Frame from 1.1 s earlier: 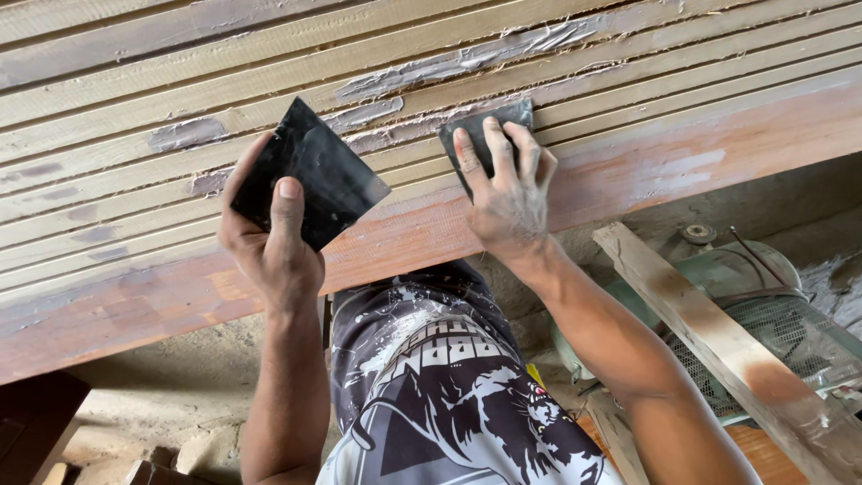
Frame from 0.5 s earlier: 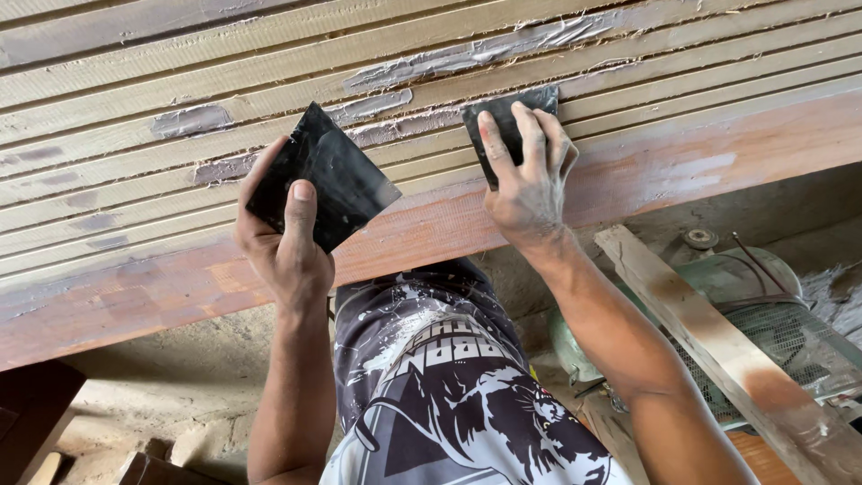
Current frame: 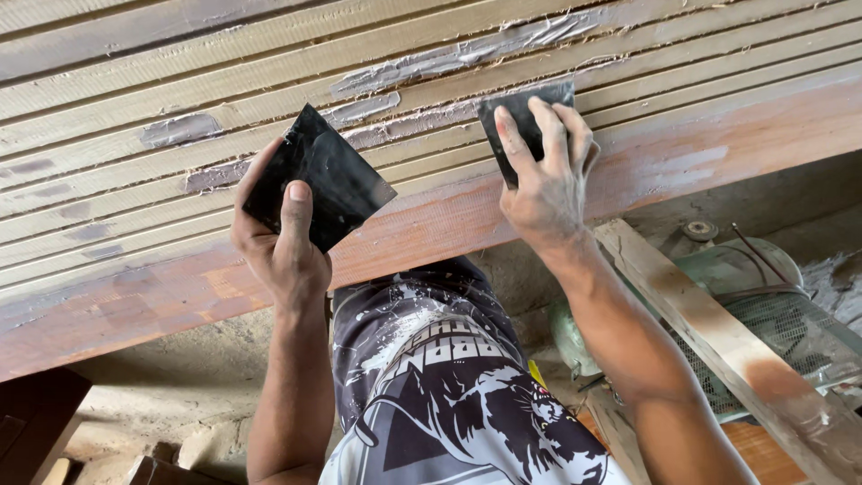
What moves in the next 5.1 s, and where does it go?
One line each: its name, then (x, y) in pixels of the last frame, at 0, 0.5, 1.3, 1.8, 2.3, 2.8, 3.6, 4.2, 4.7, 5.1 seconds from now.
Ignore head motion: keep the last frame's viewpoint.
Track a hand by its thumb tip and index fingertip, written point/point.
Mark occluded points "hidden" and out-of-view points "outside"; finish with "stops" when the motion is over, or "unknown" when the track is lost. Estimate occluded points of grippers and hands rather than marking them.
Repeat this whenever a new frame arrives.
large black putty scraper: (321, 179) (341, 193) (392, 330) (395, 446) (372, 449) (462, 391) (524, 270) (585, 219) (585, 195) (642, 282)
small dark putty scraper: (528, 124) (523, 144) (489, 291) (469, 380) (473, 464) (523, 414) (744, 141) (765, 165) (746, 245) (718, 361)
left hand: (298, 188)/(278, 151) (319, 198)/(302, 161) (370, 323)/(384, 283) (382, 434)/(403, 399) (376, 439)/(400, 416) (465, 383)/(486, 364) (514, 265)/(509, 237) (588, 205)/(582, 175) (581, 189)/(578, 159) (643, 267)/(652, 235)
right hand: (515, 166)/(498, 119) (514, 173)/(500, 136) (455, 334)/(444, 310) (480, 354)/(442, 320) (457, 442)/(505, 421) (487, 404)/(538, 385) (740, 150)/(742, 125) (767, 158)/(756, 142) (663, 195)/(655, 171) (700, 379)/(727, 370)

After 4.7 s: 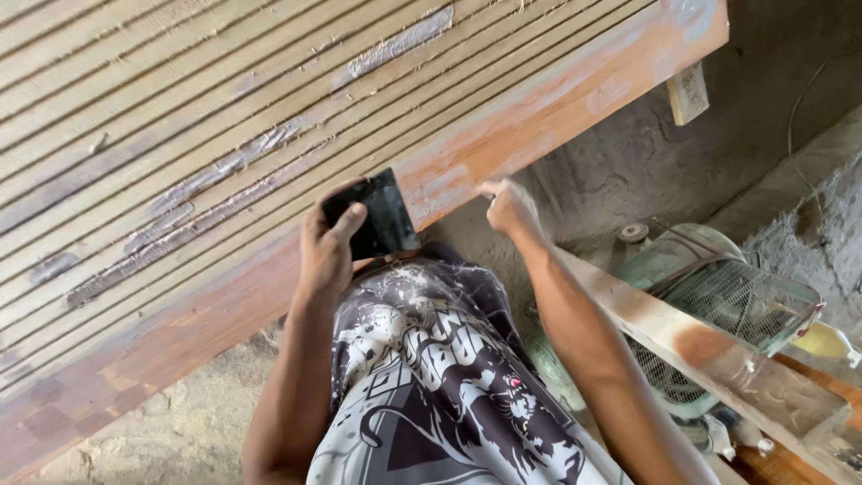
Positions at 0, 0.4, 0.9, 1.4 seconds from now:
large black putty scraper: (372, 217) (412, 273) (428, 341) (364, 389)
small dark putty scraper: (520, 219) (457, 319) (487, 305) (422, 335)
left hand: (359, 213)/(357, 191) (397, 260)/(408, 232) (413, 344)/(408, 296) (347, 386)/(329, 352)
right hand: (495, 200)/(482, 182) (464, 342)/(452, 324) (495, 313)/(472, 306) (441, 340)/(395, 346)

